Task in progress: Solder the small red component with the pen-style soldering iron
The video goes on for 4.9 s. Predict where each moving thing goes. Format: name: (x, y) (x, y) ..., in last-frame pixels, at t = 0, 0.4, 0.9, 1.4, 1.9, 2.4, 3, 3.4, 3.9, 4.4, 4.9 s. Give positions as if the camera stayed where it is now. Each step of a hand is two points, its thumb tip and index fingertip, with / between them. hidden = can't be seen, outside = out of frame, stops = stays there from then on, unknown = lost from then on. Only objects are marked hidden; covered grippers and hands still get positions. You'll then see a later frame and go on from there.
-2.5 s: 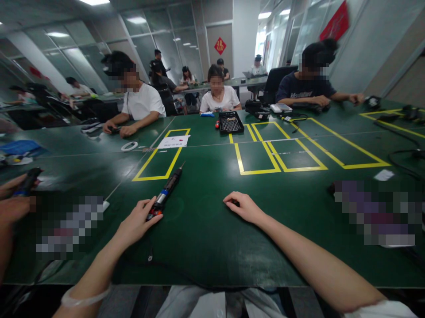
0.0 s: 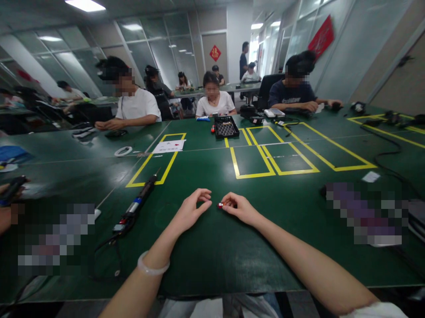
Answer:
black and blue pen-style soldering iron: (137, 206) (137, 206) (135, 207) (150, 198) (205, 188) (218, 188) (218, 185) (183, 194) (134, 202) stops
small red component: (220, 206) (219, 207) (219, 207) (219, 207) (220, 205) (222, 205) (218, 203) (177, 215) (129, 220) (163, 204) (219, 207)
left hand: (211, 202)/(212, 194) (146, 216)/(131, 198) (127, 230)/(124, 217) (150, 222)/(144, 208) (210, 213)/(205, 197) (221, 213)/(216, 194) (220, 206)/(213, 189) (180, 214)/(176, 198) (134, 220)/(129, 209) (168, 207)/(167, 207) (222, 201)/(224, 196)

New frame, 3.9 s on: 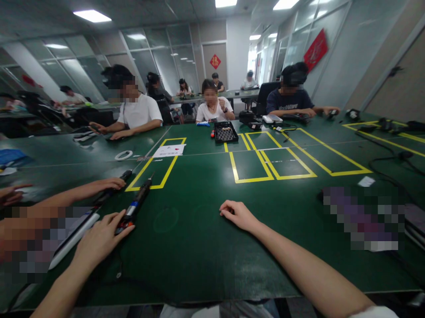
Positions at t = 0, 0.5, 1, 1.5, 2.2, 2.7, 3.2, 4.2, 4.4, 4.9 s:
black and blue pen-style soldering iron: (135, 206) (138, 206) (138, 206) (138, 206) (138, 206) (138, 206) (133, 209) (198, 188) (202, 189) (204, 190)
small red component: (128, 224) (162, 208) (218, 212) (219, 209) (218, 211) (218, 212) (217, 212) (212, 205) stops
left hand: (133, 225)/(128, 213) (168, 211)/(167, 211) (221, 206)/(223, 200) (221, 211)/(217, 209) (218, 213)/(218, 213) (161, 213)/(150, 192) (129, 231)/(121, 219) (208, 211)/(202, 199) (211, 212)/(207, 199) (211, 210)/(206, 196)
right hand: (223, 212)/(220, 212) (223, 213)/(220, 213) (220, 214)/(220, 211) (222, 206)/(222, 207) (220, 213)/(220, 211) (220, 214)/(221, 211) (219, 214)/(220, 211) (215, 207)/(215, 205) (217, 206)/(216, 204) (215, 206)/(212, 202)

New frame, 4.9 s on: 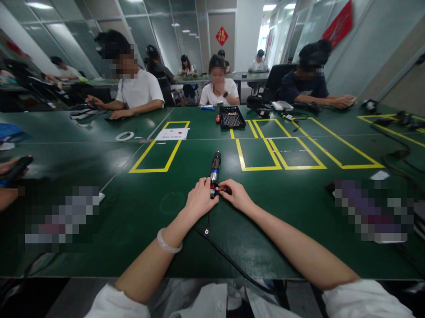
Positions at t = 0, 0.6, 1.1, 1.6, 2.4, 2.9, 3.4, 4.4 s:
black and blue pen-style soldering iron: (214, 174) (209, 174) (151, 182) (147, 180) (144, 183) (144, 183) (144, 183) (159, 180)
small red component: (218, 189) (204, 192) (146, 199) (140, 191) (221, 187) (222, 186) (220, 189) (219, 190)
left hand: (217, 196)/(213, 181) (208, 193)/(203, 177) (150, 199)/(142, 186) (148, 193)/(144, 191) (223, 183)/(224, 184) (224, 188)/(223, 186) (218, 191)/(219, 183) (162, 200)/(154, 187)

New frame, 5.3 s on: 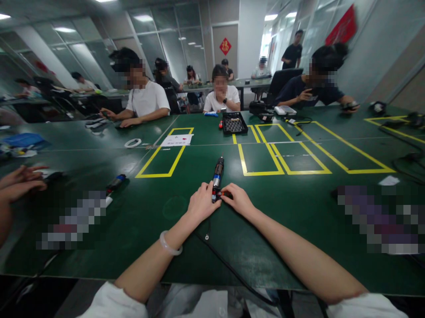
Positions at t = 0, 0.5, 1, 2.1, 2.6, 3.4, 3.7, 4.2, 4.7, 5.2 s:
black and blue pen-style soldering iron: (217, 178) (217, 178) (205, 182) (154, 185) (152, 190) (152, 190) (152, 190) (152, 189) (171, 186) (219, 180)
small red component: (219, 194) (219, 195) (201, 199) (151, 195) (225, 190) (225, 191) stops
left hand: (220, 200)/(214, 183) (221, 198)/(215, 181) (205, 200)/(200, 184) (159, 197)/(156, 196) (226, 185)/(228, 182) (226, 195)/(223, 191) (221, 193)/(220, 187) (155, 208)/(142, 192) (176, 205)/(168, 195) (221, 202)/(214, 191)

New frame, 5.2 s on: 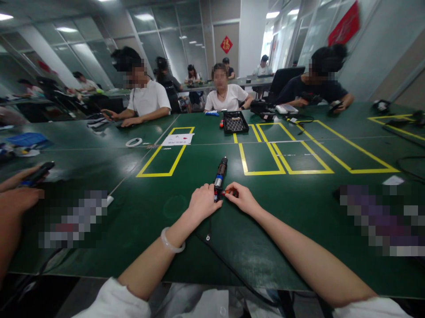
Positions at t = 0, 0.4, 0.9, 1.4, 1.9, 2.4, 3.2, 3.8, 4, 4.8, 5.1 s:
black and blue pen-style soldering iron: (219, 179) (221, 179) (221, 179) (205, 182) (154, 188) (152, 187) (149, 191) (149, 191) (149, 191) (161, 188) (164, 187)
small red component: (224, 193) (223, 195) (221, 195) (201, 198) (150, 205) (145, 200) (225, 193) (225, 190) (224, 191) (222, 194) (222, 195)
left hand: (221, 201)/(214, 191) (223, 200)/(216, 189) (223, 198)/(218, 182) (204, 199)/(199, 184) (154, 206)/(146, 193) (153, 201)/(149, 201) (229, 189)/(229, 188) (228, 194)/(226, 191) (222, 190)/(222, 184) unknown

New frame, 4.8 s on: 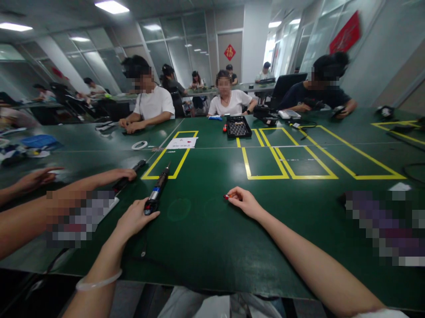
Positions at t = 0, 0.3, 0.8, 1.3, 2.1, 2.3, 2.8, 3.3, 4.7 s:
black and blue pen-style soldering iron: (166, 190) (170, 189) (217, 183) (224, 182) (223, 181) (223, 181) (183, 190) (157, 190) (156, 191)
small red component: (226, 197) (225, 199) (225, 198) (226, 197) (224, 198) (222, 197) (179, 207) (153, 206) (228, 195)

